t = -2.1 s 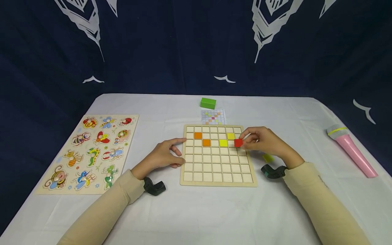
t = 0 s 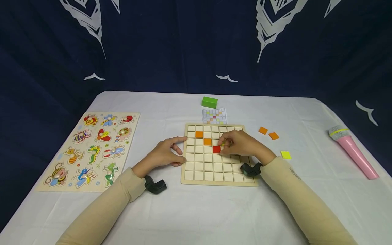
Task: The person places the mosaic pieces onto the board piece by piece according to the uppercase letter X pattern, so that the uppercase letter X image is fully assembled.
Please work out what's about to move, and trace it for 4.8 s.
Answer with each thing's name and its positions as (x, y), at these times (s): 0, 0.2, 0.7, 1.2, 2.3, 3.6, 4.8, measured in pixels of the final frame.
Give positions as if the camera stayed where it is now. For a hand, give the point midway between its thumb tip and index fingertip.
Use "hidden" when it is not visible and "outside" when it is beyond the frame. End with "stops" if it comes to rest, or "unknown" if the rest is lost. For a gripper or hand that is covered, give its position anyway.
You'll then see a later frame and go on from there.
yellow square tile: (269, 158) (269, 158) (269, 158) (269, 158) (270, 158) (256, 147) (218, 154)
right hand: (225, 150) (230, 149) (251, 147) (270, 147) (277, 158) (263, 149) (224, 155)

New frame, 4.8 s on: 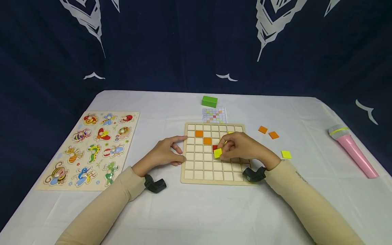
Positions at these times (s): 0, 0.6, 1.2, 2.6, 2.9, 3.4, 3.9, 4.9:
yellow square tile: (217, 153) (210, 155) stops
right hand: (224, 155) (217, 157) (214, 158) (246, 144) (259, 137) (277, 131) (280, 132) (279, 136)

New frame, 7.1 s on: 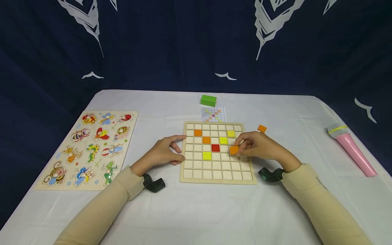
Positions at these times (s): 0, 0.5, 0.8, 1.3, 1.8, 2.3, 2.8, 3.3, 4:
orange square tile: (233, 150) (228, 155) stops
right hand: (240, 152) (234, 157) (232, 158) (232, 158) (237, 152) (253, 147) (273, 142) (290, 144) (293, 154)

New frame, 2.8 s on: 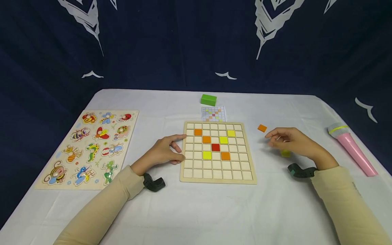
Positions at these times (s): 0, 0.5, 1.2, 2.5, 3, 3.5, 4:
yellow square tile: (285, 153) (285, 153) (285, 152) (271, 145) (256, 148) (241, 148) (223, 151)
right hand: (273, 142) (291, 143) (293, 153) (277, 147) (263, 150) (249, 151) (231, 153)

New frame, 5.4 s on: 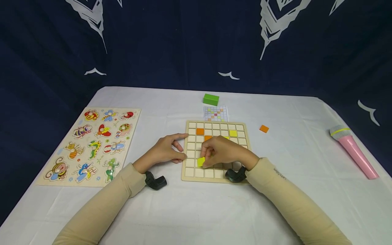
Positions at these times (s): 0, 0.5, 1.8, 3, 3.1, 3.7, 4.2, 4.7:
orange square tile: (264, 129) (264, 129) (264, 129) (264, 129) (264, 129) (265, 129) (260, 129) (251, 136)
right hand: (208, 163) (206, 164) (240, 130) (272, 123) (271, 124) (271, 130) (266, 131) (258, 138)

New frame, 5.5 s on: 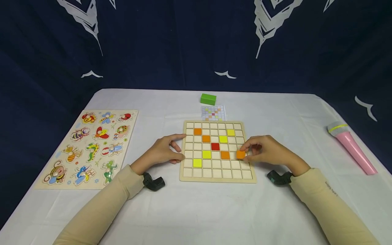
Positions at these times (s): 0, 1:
orange square tile: (241, 155) (236, 164)
right hand: (246, 157) (242, 167)

